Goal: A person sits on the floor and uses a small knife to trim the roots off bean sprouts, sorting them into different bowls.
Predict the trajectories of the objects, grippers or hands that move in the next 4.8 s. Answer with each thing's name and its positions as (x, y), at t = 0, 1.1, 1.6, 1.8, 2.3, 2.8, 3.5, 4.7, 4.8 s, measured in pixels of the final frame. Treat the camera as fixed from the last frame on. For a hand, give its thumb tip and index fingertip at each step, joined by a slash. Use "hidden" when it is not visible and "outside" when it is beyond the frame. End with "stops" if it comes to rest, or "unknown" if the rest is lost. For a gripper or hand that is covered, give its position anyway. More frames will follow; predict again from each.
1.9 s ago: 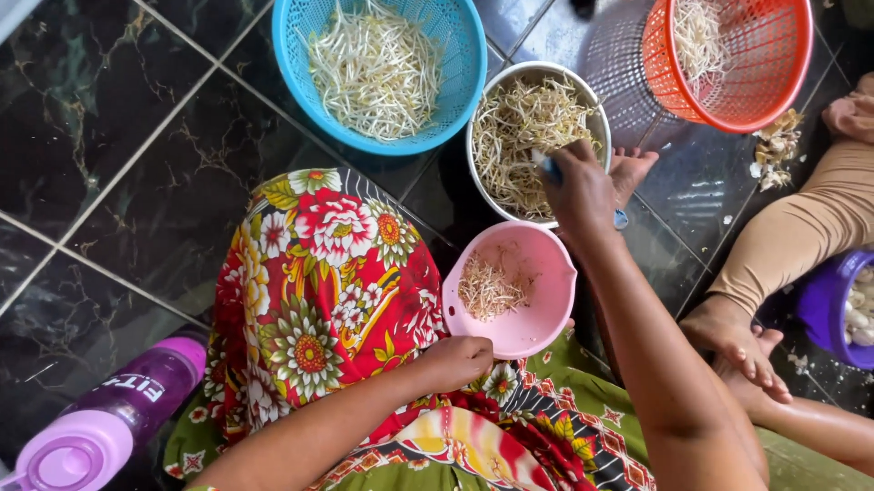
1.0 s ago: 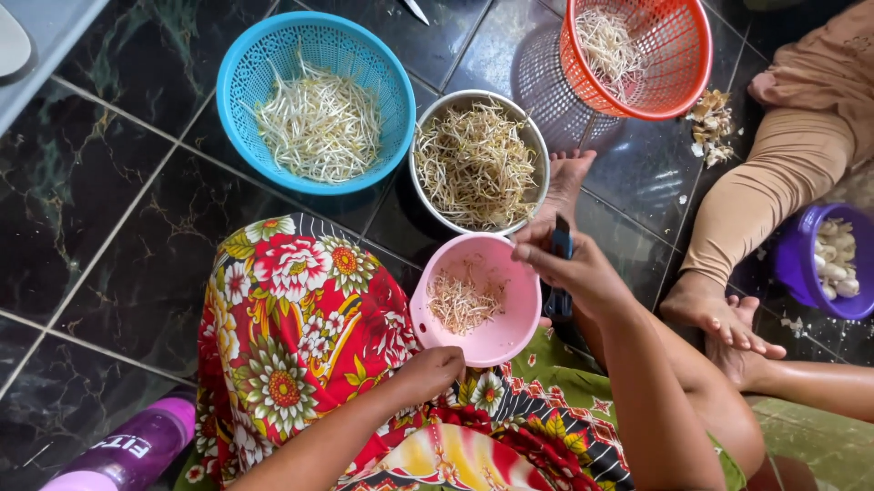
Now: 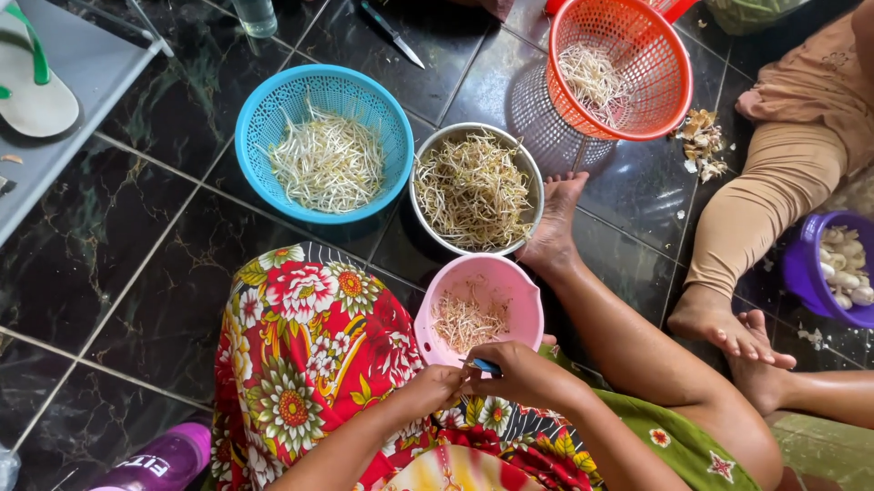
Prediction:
small knife with blue and black handle: (486, 367) (554, 337) (519, 404) (514, 405) (508, 390) (506, 332) (507, 371) (450, 191) (477, 192)
single bean sprout: (462, 371) hidden (480, 360) (480, 357) (476, 362) (477, 363) (469, 375) hidden hidden
left hand: (473, 371)/(462, 399) (464, 370)/(462, 385) (464, 358)/(459, 375) (465, 357)/(460, 375) (464, 356)/(458, 378) (463, 358)/(456, 381) (461, 372)/(455, 386) (450, 373)/(458, 380) (449, 374)/(458, 380)
right hand: (470, 390)/(478, 380) (547, 274)/(521, 280) (514, 361)/(495, 352) (505, 361)/(487, 349) (499, 346)/(483, 338) (490, 334)/(501, 338) (479, 381)/(480, 373) (422, 190)/(422, 176) (452, 194)/(453, 184)

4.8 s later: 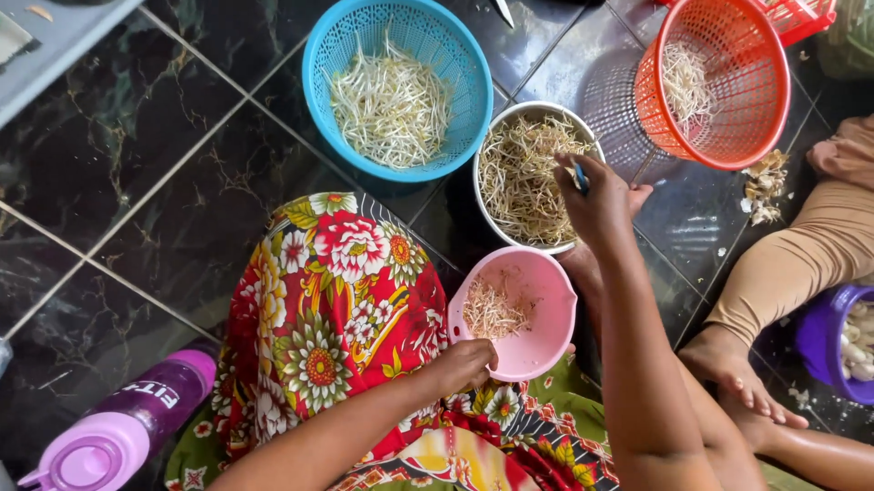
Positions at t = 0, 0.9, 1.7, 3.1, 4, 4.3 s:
small knife with blue and black handle: (580, 177) (526, 141) (629, 250) (544, 364) (550, 402) (548, 405)
single bean sprout: hidden hidden (576, 227) (505, 365) (511, 355) (510, 359)
right hand: (552, 172)/(555, 161) (518, 146)/(526, 144) (595, 224)/(592, 213) (522, 369)/(524, 363) (553, 368)/(524, 350) (531, 370)/(513, 355)

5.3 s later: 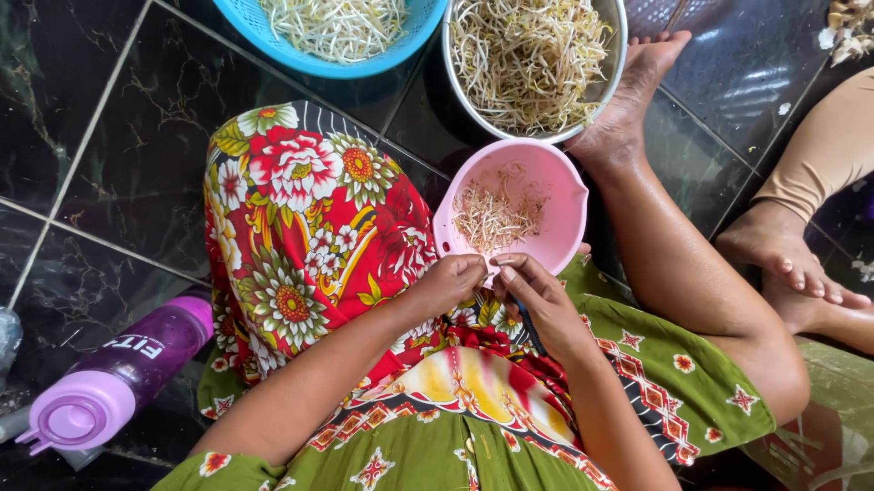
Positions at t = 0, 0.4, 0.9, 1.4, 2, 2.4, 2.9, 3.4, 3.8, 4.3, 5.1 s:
small knife with blue and black handle: (527, 322) (547, 267) (511, 267) (535, 136) (511, 81) (553, 88) (591, 194) (526, 291) (505, 279) (576, 275) (546, 325)
single bean sprout: hidden hidden hidden hidden hidden (503, 90) (540, 158) (474, 304) (473, 288) (483, 261) (495, 273)
left hand: (480, 274)/(483, 288) (475, 272)/(479, 286) (472, 267)/(477, 285) (468, 274)/(469, 289) (462, 267)/(467, 284) (463, 268)/(468, 284) (471, 268)/(474, 280) (469, 270)/(473, 287) (479, 266)/(480, 285) (475, 263)/(474, 279) (481, 269)/(479, 287)
right hand: (507, 272)/(495, 261) (519, 259)/(513, 248) (480, 279)/(481, 272) (497, 165)/(490, 140) (466, 67)/(479, 56) (502, 80)/(518, 72) (541, 170)/(551, 151) (742, 33)/outside (750, 38)/(663, 8) (559, 121)/outside (685, 39)/outside

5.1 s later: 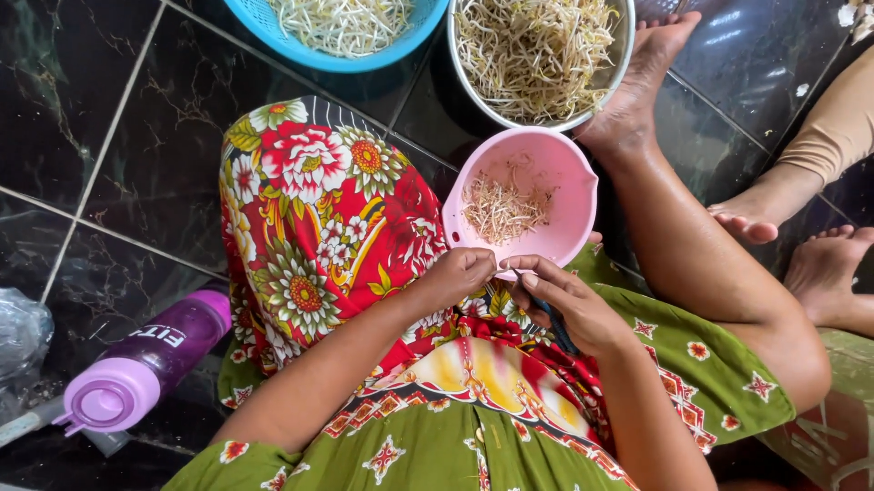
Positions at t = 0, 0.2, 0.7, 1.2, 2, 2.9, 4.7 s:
small knife with blue and black handle: (554, 321) (543, 311) (537, 316) (539, 314) (545, 269) (513, 322) (757, 311)
pink plastic bowl: (522, 200) (522, 200) (522, 200) (522, 200) (522, 200) (522, 200) (665, 278)
left hand: (489, 266)/(487, 284) (489, 262)/(484, 284) (491, 264)/(482, 287) (490, 271)/(479, 291) (483, 273)/(474, 295) (485, 284)/(470, 294) (479, 326)/(473, 347)
right hand: (690, 28)/outside (686, 29)/outside (681, 31)/outside (681, 29)/outside (652, 36)/outside (514, 127)/(528, 119) (735, 321)/(742, 298)

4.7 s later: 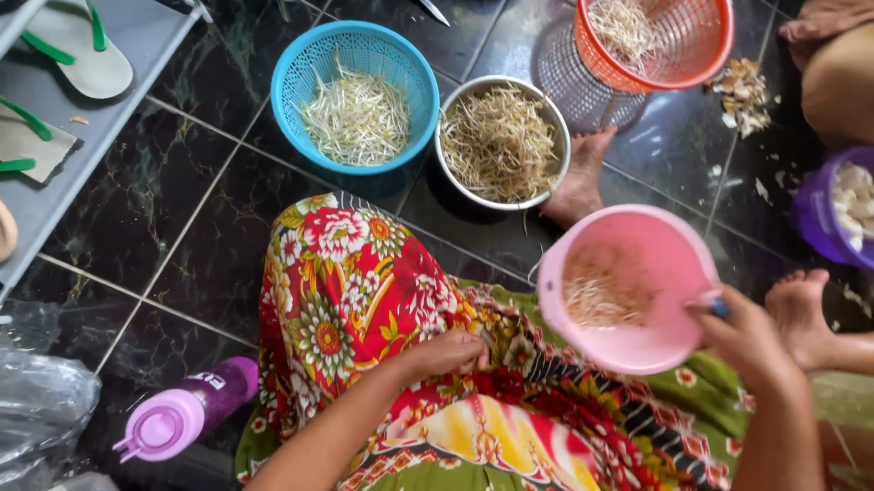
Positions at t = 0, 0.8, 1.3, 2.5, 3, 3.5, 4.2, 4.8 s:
small knife with blue and black handle: (716, 307) (669, 315) (552, 274) (544, 231) (547, 231) (575, 282) (574, 287) (576, 259)
pink plastic bowl: (630, 288) (581, 316) (486, 262) (470, 260) stops
left hand: (483, 352)/(480, 372) (456, 402)/(452, 424) (476, 381)/(474, 399) (473, 365)/(477, 379) (468, 364)/(471, 380) (467, 365)/(472, 379) (467, 361)/(471, 377) (471, 358)/(471, 377)
right hand: (698, 317)/(703, 301) (660, 335)/(654, 320) (539, 278)/(541, 274) (580, 220)/(573, 224) (588, 195)/(613, 197) (533, 252)/(531, 247) (533, 262)/(537, 259) (547, 243)/(544, 243)

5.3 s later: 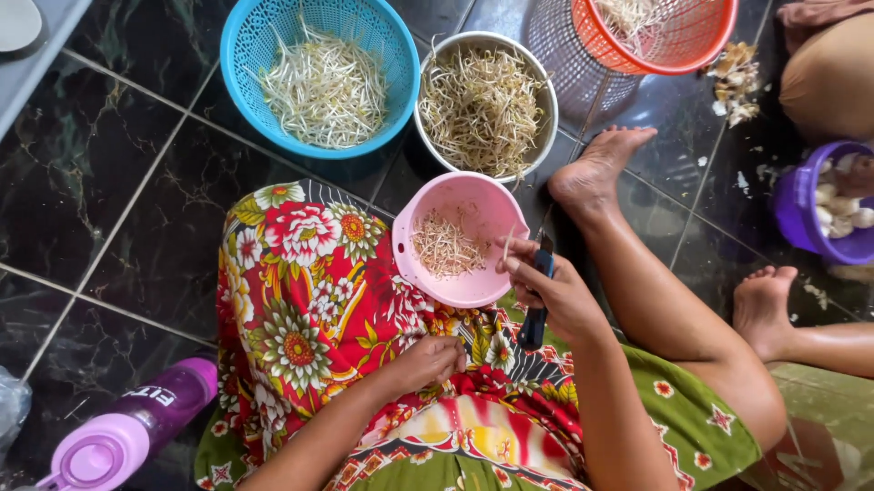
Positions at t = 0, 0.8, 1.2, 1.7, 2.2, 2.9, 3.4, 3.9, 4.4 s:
small knife with blue and black handle: (538, 293) (499, 320) (536, 335) (524, 309) (531, 300) hidden hidden (534, 296) (524, 270)
pink plastic bowl: (460, 239) (478, 244) (495, 249) stops
single bean sprout: (507, 247) (501, 285) (498, 312) (486, 288) (483, 281) (491, 292) (492, 294) (483, 304) (478, 305)
left hand: (454, 353)/(461, 370) (454, 343)/(464, 365) (460, 338)/(469, 356) (476, 301)/(489, 308) (472, 297)/(467, 315) (471, 301)/(466, 307) (471, 304)/(464, 309) (464, 305)/(460, 310) (460, 308)/(458, 313)
right hand: (656, 134)/(632, 130) (637, 146)/(551, 118) (641, 104)/(609, 98) (634, 105)/(540, 60) (634, 99)/(538, 55) (630, 106)/(535, 63) (627, 107)/(537, 62) (622, 109)/(528, 69) (600, 109)/(514, 74)

